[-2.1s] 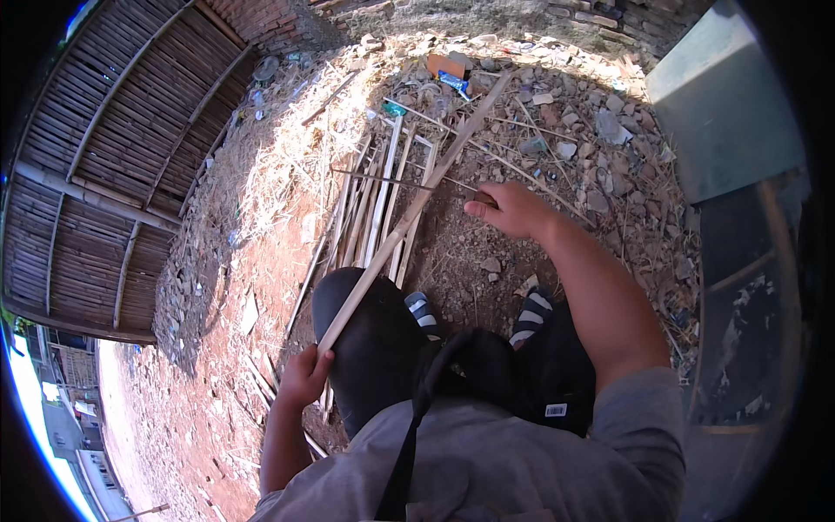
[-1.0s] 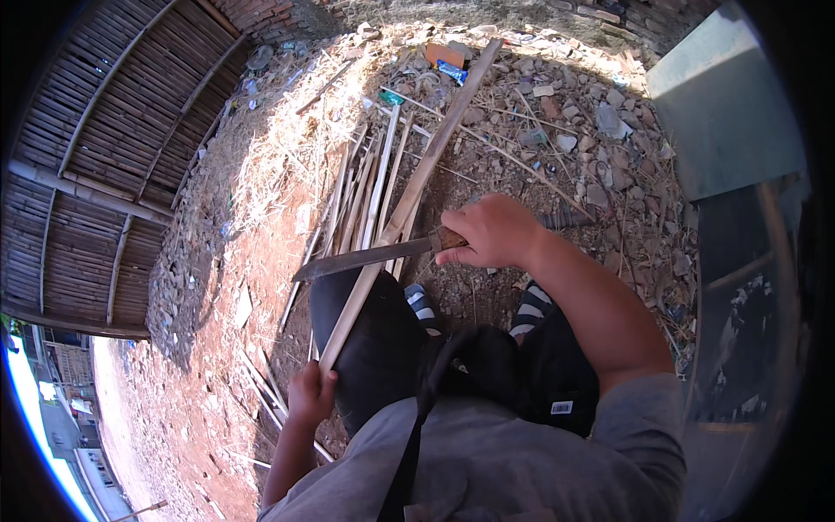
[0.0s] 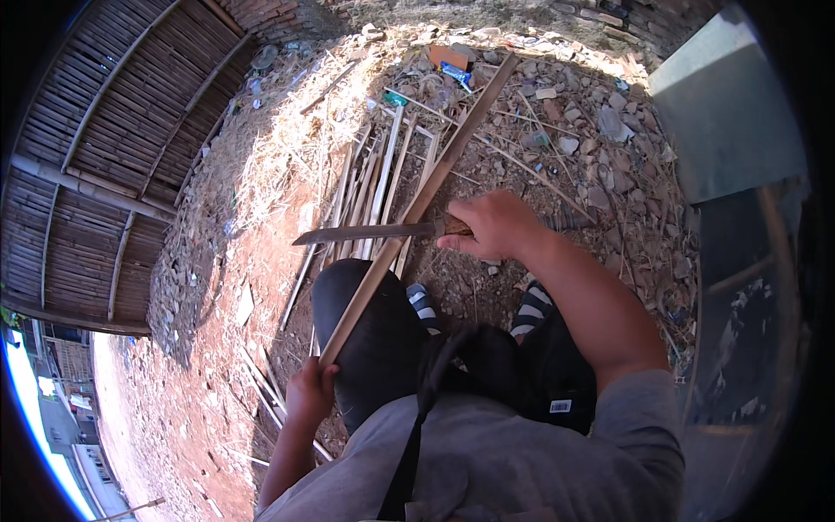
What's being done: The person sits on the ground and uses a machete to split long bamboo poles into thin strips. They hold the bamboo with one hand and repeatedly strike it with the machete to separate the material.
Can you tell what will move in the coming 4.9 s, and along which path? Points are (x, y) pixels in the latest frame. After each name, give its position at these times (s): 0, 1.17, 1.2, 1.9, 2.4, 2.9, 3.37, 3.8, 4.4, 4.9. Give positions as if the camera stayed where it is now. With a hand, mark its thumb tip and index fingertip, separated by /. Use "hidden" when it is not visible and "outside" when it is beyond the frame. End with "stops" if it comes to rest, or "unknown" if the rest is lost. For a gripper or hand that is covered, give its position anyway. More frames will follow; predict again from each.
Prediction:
machete with wooden handle: (385, 231) (363, 279) (363, 288) (423, 160) (416, 170) (411, 175) (403, 238) (426, 175) (401, 199) (411, 209)
long split bamboo strip: (414, 211) (398, 213) (398, 215) (409, 215) (416, 214) (418, 202) (406, 247) (405, 242) (403, 231) (408, 243)
left hand: (334, 367)/(321, 369) (336, 362)/(325, 370) (337, 363)/(325, 371) (333, 359)/(322, 367) (333, 360)/(323, 365) (333, 360)/(320, 367) (334, 377)/(311, 367) (327, 372)/(313, 383) stops
right hand: (446, 241)/(472, 219) (423, 281)/(442, 248) (427, 267)/(448, 239) (468, 199)/(493, 187) (474, 202)/(496, 192) (474, 200)/(499, 189) (466, 241)/(482, 214) (483, 210)/(501, 193) (489, 207)/(490, 193) (500, 201)/(500, 191)

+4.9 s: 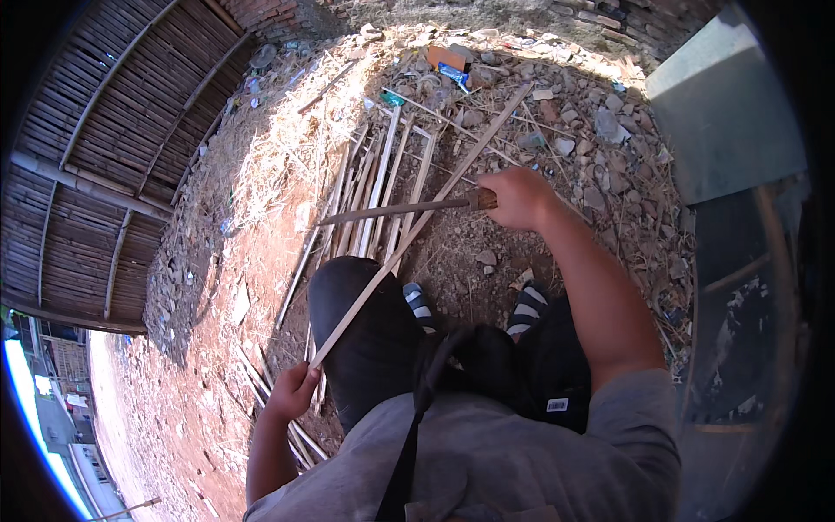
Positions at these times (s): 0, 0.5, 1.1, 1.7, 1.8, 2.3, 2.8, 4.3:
machete with wooden handle: (408, 207) (471, 151) (515, 98) (425, 173) (427, 174) (446, 149) (412, 184) (540, 104)
left hand: (317, 369)/(313, 382) (321, 371)/(309, 384) (317, 366)/(308, 379) (324, 371)/(313, 380) (321, 369)/(312, 377) (317, 367)/(313, 373) (313, 369)/(309, 374) (304, 365)/(299, 368)
right hand: (497, 201)/(498, 190) (523, 184)/(524, 173) (540, 162)/(550, 160) (500, 201)/(509, 189) (503, 201)/(511, 188) (518, 194)/(519, 178) (505, 194)/(502, 175) (570, 156)/(572, 142)

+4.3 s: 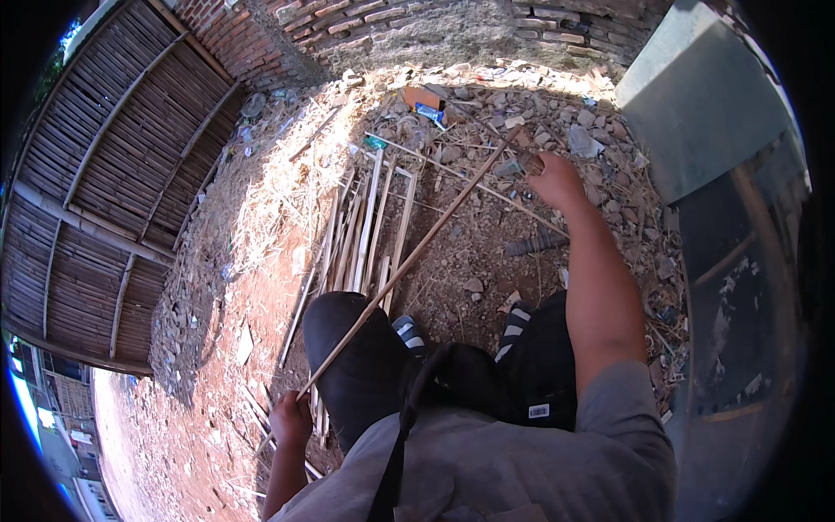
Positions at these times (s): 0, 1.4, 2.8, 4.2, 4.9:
machete with wooden handle: (497, 133) (360, 294) (370, 235) (369, 240) (406, 197)
long split bamboo strip: (403, 269) (384, 278) (377, 259) (375, 251) (384, 257)
left hand: (303, 395)/(299, 399) (330, 386)/(322, 395) (320, 378)/(317, 392) stops
right hand: (530, 177)/(532, 163) (432, 283)/(434, 267) (446, 249)/(443, 237) (441, 255)/(440, 240) (465, 226)/(461, 216)

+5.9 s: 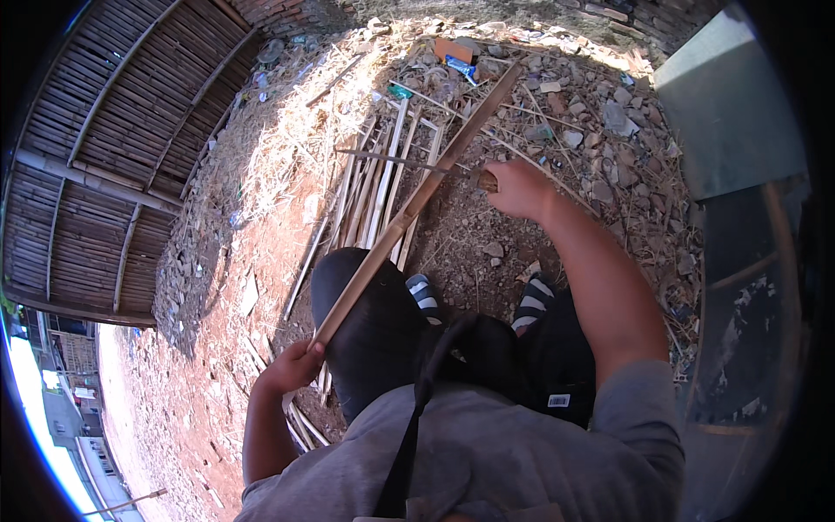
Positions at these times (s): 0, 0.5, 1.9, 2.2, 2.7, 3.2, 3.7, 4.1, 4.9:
machete with wooden handle: (416, 164) (370, 246) (418, 173) (393, 234) (402, 202) (445, 133) (394, 215) (405, 183) (415, 159)
left hand: (322, 344)/(319, 364) (324, 348)/(323, 373) (327, 350)/(324, 370) (327, 348)/(324, 369) (326, 349)/(325, 367) (326, 349)/(317, 356) (338, 353)/(322, 362) stops
right hand: (492, 196)/(488, 184) (461, 226)/(459, 213) (495, 199)/(493, 187) (482, 221)/(477, 209) (491, 200)/(486, 187) (504, 180)/(511, 171) (480, 217)/(479, 205) (479, 209)/(474, 196) (481, 200)/(481, 188)

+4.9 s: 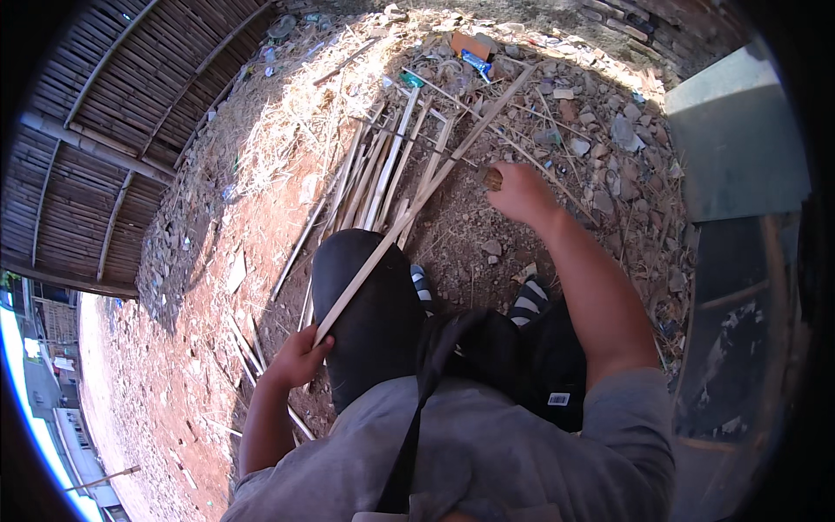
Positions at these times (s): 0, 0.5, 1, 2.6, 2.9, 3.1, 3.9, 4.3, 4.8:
machete with wooden handle: (432, 149) (443, 151) (404, 198) (434, 172) (398, 202) (434, 159) (474, 140) (458, 142) (457, 133)
right hand: (494, 198)/(494, 186) (505, 198)/(507, 190) (490, 212)/(489, 203) (500, 202)/(499, 193) (488, 207)/(487, 197) (500, 197)/(501, 186) (518, 188)/(519, 179) (515, 193)/(512, 183) (503, 185)/(519, 169)

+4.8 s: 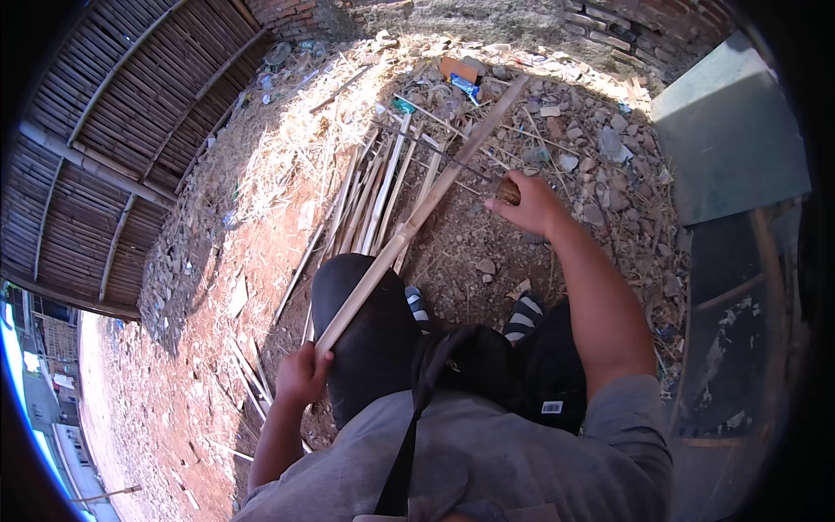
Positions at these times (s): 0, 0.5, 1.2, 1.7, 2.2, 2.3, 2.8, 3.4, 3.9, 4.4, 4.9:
machete with wooden handle: (446, 157) (444, 163) (395, 226) (401, 240) (427, 184) (476, 148) (473, 158) (428, 176) (402, 218) (456, 121) (406, 169)
long split bamboo strip: (407, 231) (408, 232) (407, 226) (405, 237) (407, 231) (406, 231) (407, 232) (410, 229) (409, 231) (405, 263) (422, 223)
left hand: (331, 352)/(313, 362) (330, 350)/(315, 359) (329, 350)/(318, 363) (326, 347)/(319, 362) (327, 347)/(319, 363) (329, 347)/(318, 362) (331, 348)/(315, 361) (334, 350)/(315, 358) (332, 349)/(314, 357) (291, 324)/(265, 318) (267, 227)/(247, 222)
right hand: (491, 204)/(507, 188) (502, 201)/(511, 186) (478, 226)/(480, 209) (482, 234)/(475, 214) (495, 217)/(493, 202) (506, 204)/(505, 189) (515, 202)/(514, 189) (493, 217)/(498, 202) (480, 230)/(478, 209) (500, 187)/(508, 171) (469, 235)/(471, 218)

